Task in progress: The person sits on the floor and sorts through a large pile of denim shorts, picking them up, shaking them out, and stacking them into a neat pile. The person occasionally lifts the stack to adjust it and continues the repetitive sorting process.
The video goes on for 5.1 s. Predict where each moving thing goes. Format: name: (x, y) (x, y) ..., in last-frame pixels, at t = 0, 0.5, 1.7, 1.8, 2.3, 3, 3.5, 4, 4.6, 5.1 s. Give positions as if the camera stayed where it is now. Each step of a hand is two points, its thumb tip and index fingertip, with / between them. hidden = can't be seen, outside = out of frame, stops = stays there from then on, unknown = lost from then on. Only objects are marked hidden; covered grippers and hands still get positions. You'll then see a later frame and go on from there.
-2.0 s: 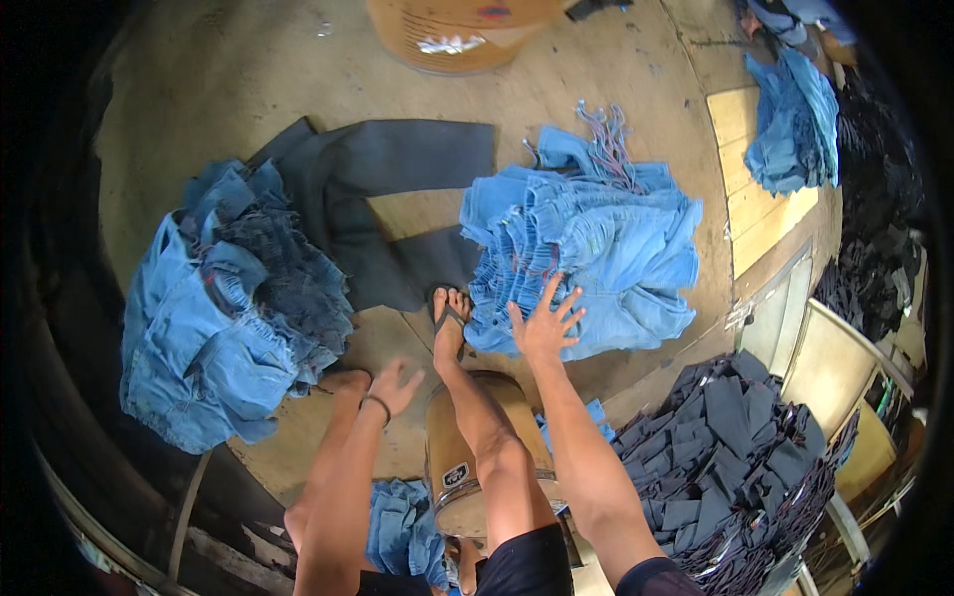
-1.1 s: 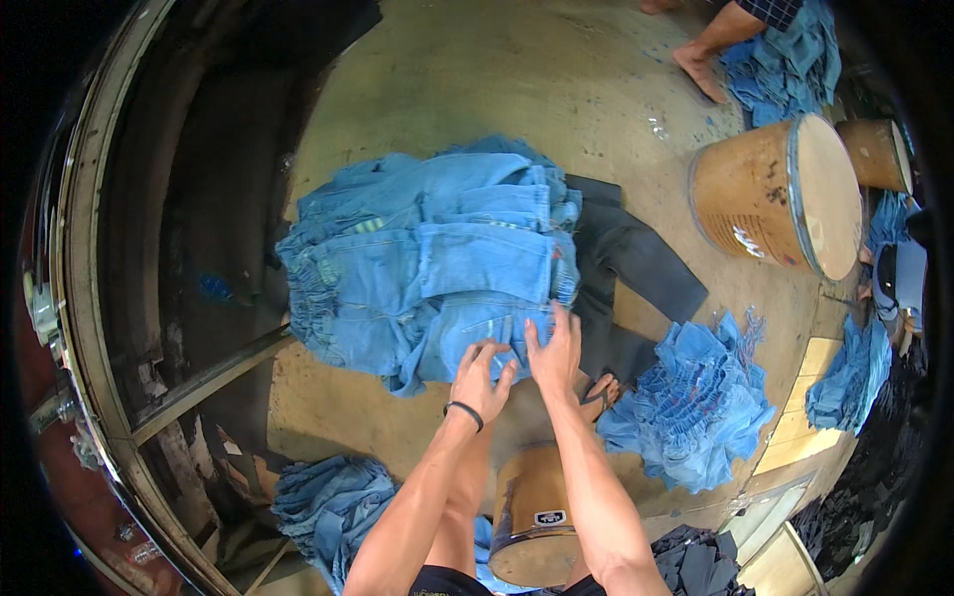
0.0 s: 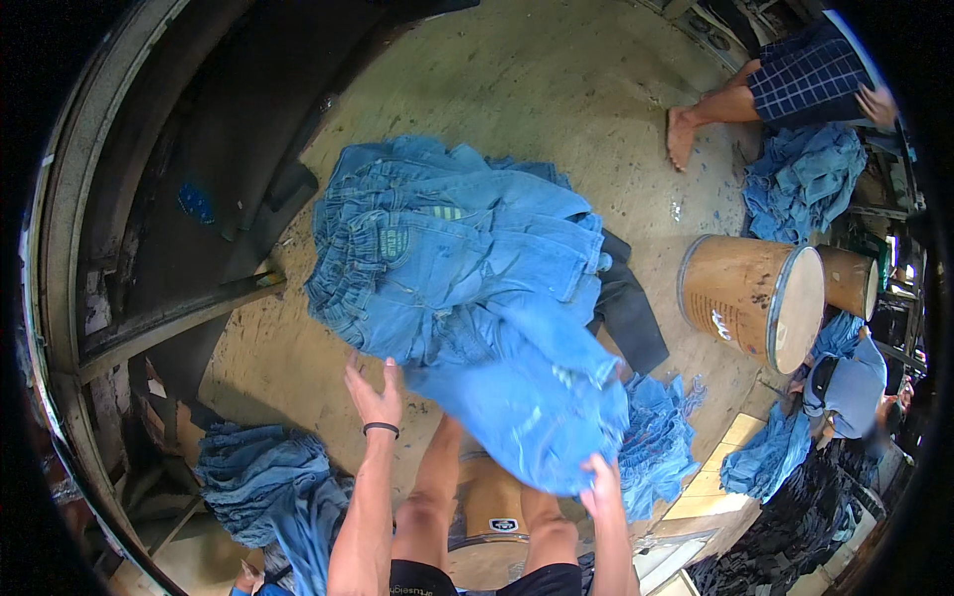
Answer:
bunch of blue denim shorts: (537, 410) (549, 412) (445, 313) (427, 289) (426, 293) (404, 284) (380, 274) (420, 320) (372, 268) (646, 387)
left hand: (388, 359)/(349, 349) (366, 327)/(328, 324) (393, 318)/(393, 312) (406, 335)/(411, 325) (368, 328)/(370, 299) (382, 334)/(378, 319) (394, 352)/(399, 339) (368, 329)/(359, 299) (434, 373)/(418, 378) (502, 371)/(495, 346)
right hand: (586, 457)/(586, 440) (545, 431)/(545, 421) (450, 322)/(487, 297) (417, 304)/(455, 282) (396, 312)/(454, 296) (414, 312)/(448, 293) (396, 304)/(455, 280) (475, 359)/(502, 337) (414, 332)/(467, 290) (567, 486)/(592, 440)

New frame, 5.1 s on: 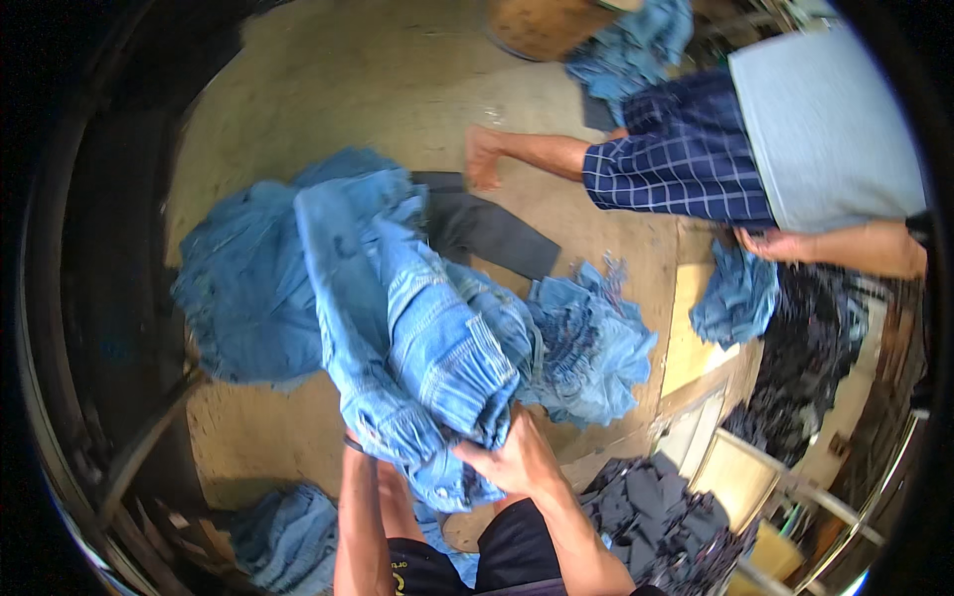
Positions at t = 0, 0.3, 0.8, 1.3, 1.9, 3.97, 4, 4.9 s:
bunch of blue denim shorts: (425, 350) (662, 335) (684, 357) (646, 336) (663, 348) (342, 446) stops
bunch of blue denim shorts: hidden hidden hidden hidden hidden (287, 301) (295, 292) (370, 293)
left hand: (369, 362)/(359, 341) (500, 346)/(470, 316) (598, 361)/(617, 321) (590, 353)/(602, 328) (602, 353)/(608, 353) (245, 344)/(235, 342) (234, 337)/(217, 343) (235, 331)/(235, 336)
right hand: (455, 449)/(462, 395) (577, 422)/(584, 389) (655, 414)/(658, 395) (607, 370)/(621, 382) (610, 375)/(615, 382) (279, 304)/(290, 288) (291, 296)/(302, 283) (402, 308)/(427, 290)

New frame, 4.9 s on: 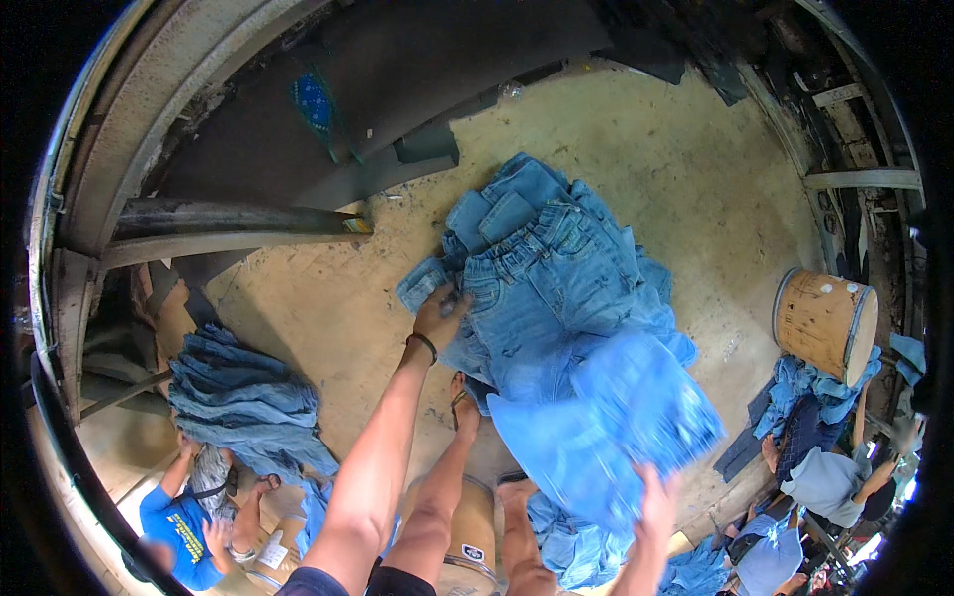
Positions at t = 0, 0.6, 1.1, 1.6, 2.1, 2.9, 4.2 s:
bunch of blue denim shorts: (619, 425) (595, 315) (581, 308) (602, 364) (689, 415) outside (644, 563)
left hand: (474, 294)/(451, 284) (550, 391)/(553, 366) (534, 370)/(530, 365) (501, 298)/(488, 285) (556, 442)/(566, 423) (605, 533)/(615, 497) (576, 545)/(590, 528)
right hand: (642, 468)/(649, 464) (549, 325)/(589, 318) (529, 335)/(584, 333) (583, 387)/(600, 374) (586, 420)/(607, 402) outside (585, 576)/(591, 590)

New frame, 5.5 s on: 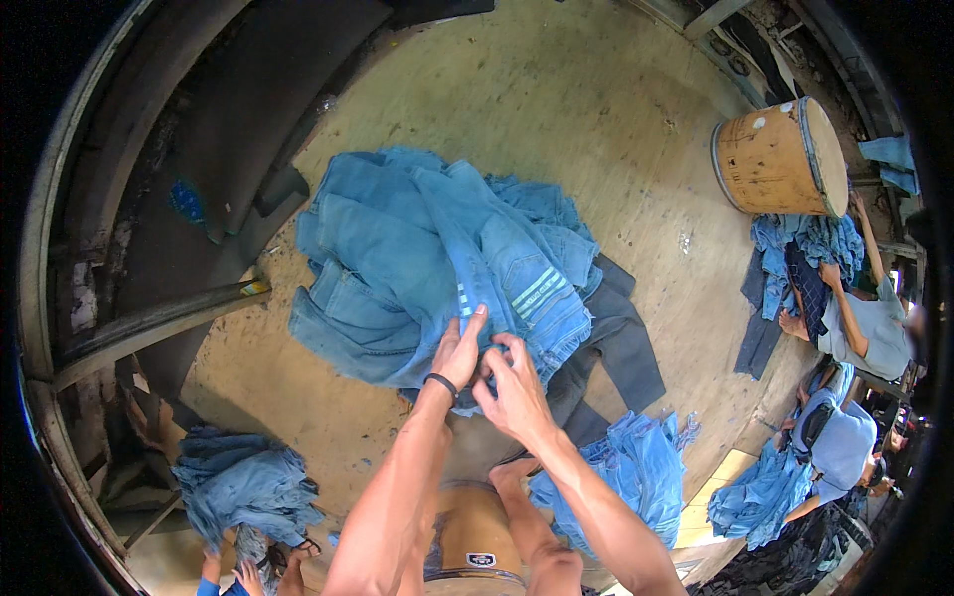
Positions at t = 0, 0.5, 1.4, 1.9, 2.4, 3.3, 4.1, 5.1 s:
bunch of blue denim shorts: (470, 283) (460, 316) (460, 357) (409, 366) (398, 415) (568, 485) (547, 461) (604, 495)
left hand: (474, 320)/(467, 324) (470, 359)/(460, 344) (455, 370)/(442, 359) (444, 413)/(439, 389) (521, 470)/(509, 444) (597, 475)/(582, 460) (601, 529)/(626, 502) (509, 360)/(482, 336)
right hand: (481, 382)/(492, 371) (494, 386)/(493, 368) (562, 322)/(577, 311) (519, 376)/(521, 354) (545, 553)/(541, 504) (647, 488)/(640, 502) (640, 515)/(629, 535) (470, 388)/(474, 379)

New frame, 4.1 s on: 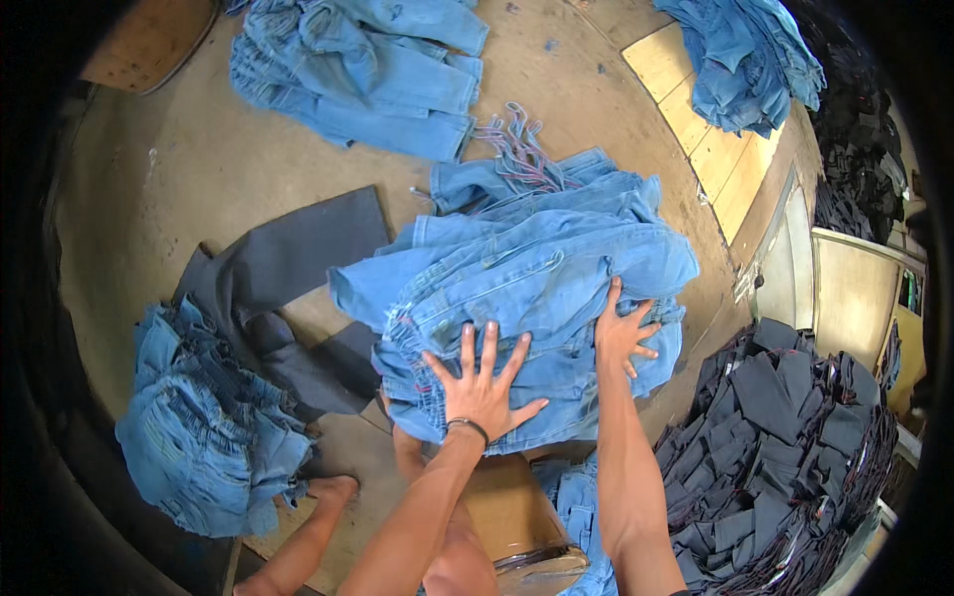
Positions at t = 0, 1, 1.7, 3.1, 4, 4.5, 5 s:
bunch of blue denim shorts: (514, 320) (633, 240) stops
bunch of blue denim shorts: hidden (131, 502) (118, 511) (114, 545) (142, 566) (170, 539) (151, 567)
left hand: (547, 406)/(528, 338) (215, 456)/(216, 451) (200, 491)/(187, 474) (169, 520)/(186, 507) unknown
right hand: (615, 284)/(651, 306) (236, 495)/(235, 483) (227, 499)/(229, 477) (200, 550)/(185, 535) unknown

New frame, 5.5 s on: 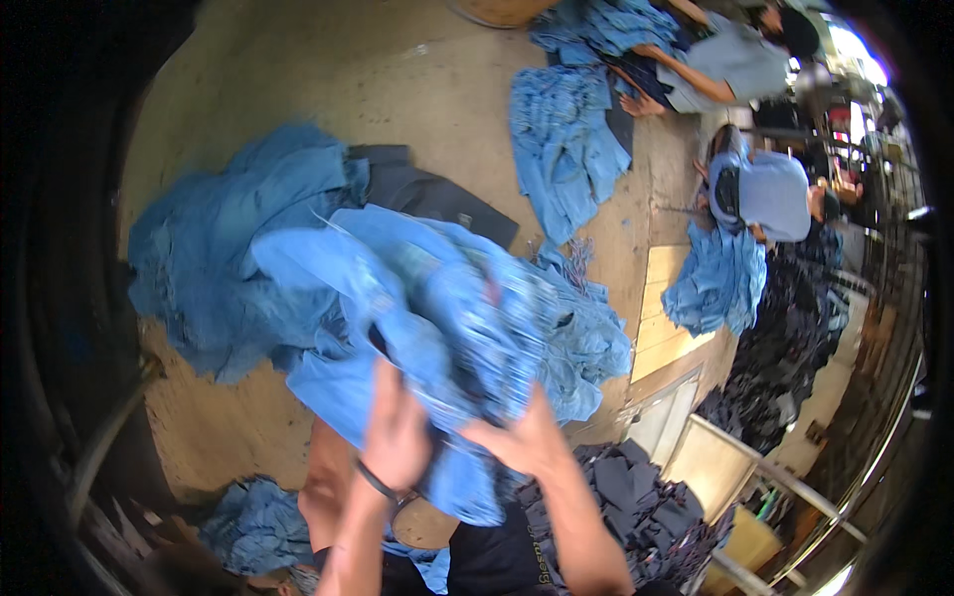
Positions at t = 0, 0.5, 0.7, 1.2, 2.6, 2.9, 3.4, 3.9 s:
bunch of blue denim shorts: (432, 335) (746, 433) (701, 386) (628, 336) (399, 345) stops
left hand: (419, 396)/(412, 352) (714, 465)/(709, 440) (611, 419)/(598, 421) (556, 382)/(563, 355) (198, 318)/(190, 335) (236, 327)/(219, 327) (227, 314)/(214, 309) (235, 307)/(221, 300)
right hand: (458, 431)/(473, 371) (731, 490)/(746, 465) (641, 421)/(667, 412) (550, 374)/(562, 368) (226, 307)/(242, 288) (229, 270)/(244, 248) (231, 274)/(255, 250) (240, 263)/(256, 239)

